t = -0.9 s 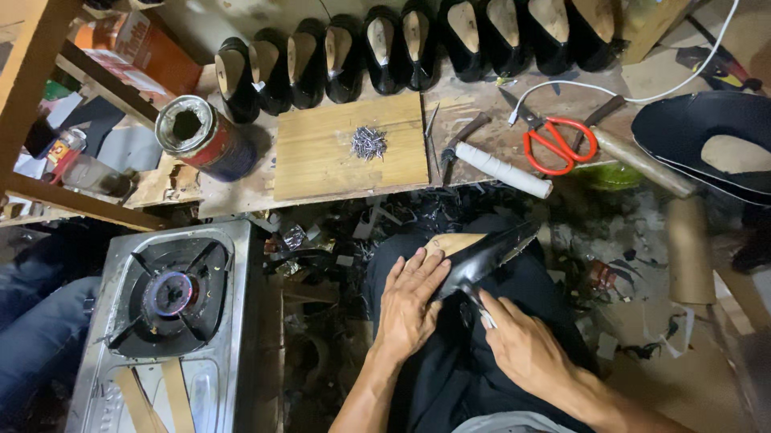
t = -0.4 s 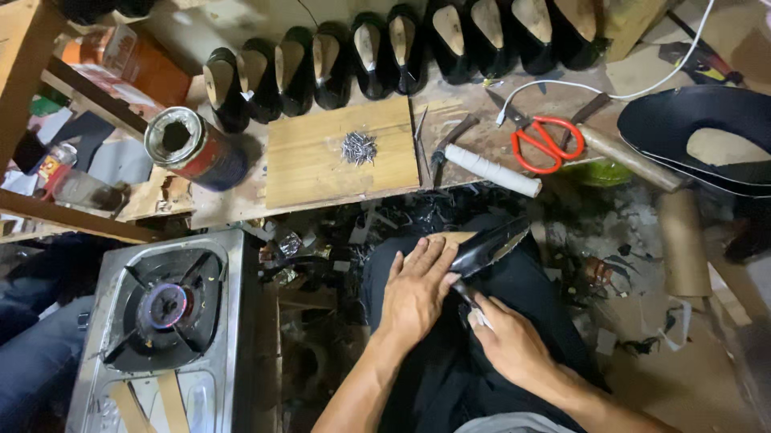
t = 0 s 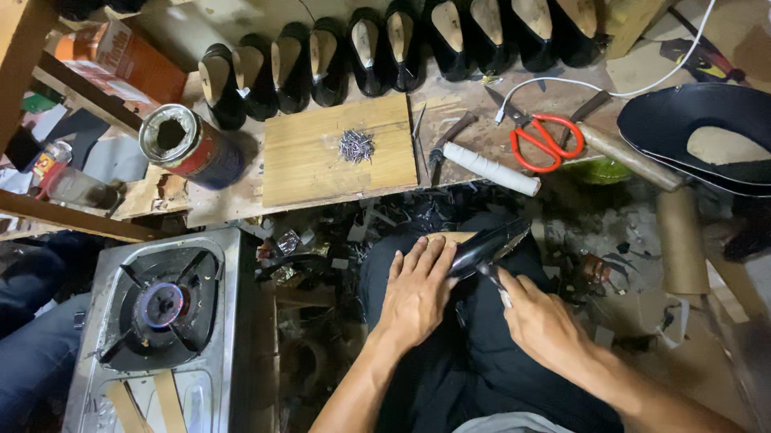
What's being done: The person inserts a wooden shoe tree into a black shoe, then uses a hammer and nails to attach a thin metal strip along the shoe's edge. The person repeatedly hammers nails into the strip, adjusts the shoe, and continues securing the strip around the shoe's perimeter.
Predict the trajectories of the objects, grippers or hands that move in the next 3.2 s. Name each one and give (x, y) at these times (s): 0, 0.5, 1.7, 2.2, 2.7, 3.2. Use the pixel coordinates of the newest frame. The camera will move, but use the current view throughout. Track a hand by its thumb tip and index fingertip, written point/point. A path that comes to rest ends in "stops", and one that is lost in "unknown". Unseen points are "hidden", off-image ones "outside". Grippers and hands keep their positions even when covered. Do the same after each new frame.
black shoe on wooden last: (470, 254) (466, 249) (448, 242) (458, 250) (447, 246) (449, 245)
small hammer with white-wrapped handle: (499, 286) (495, 280) (490, 254) (458, 308) (447, 292) (475, 288)
left hand: (452, 279)/(449, 241) (472, 255)/(459, 228) (391, 265)/(392, 245) (414, 303)/(417, 270) (394, 286)/(402, 274) (393, 284)/(404, 271)
right hand: (504, 307)/(500, 271) (498, 293)/(499, 285) (487, 272)/(493, 281) (464, 322)/(455, 301) (457, 307)/(453, 291) (461, 294)/(471, 284)

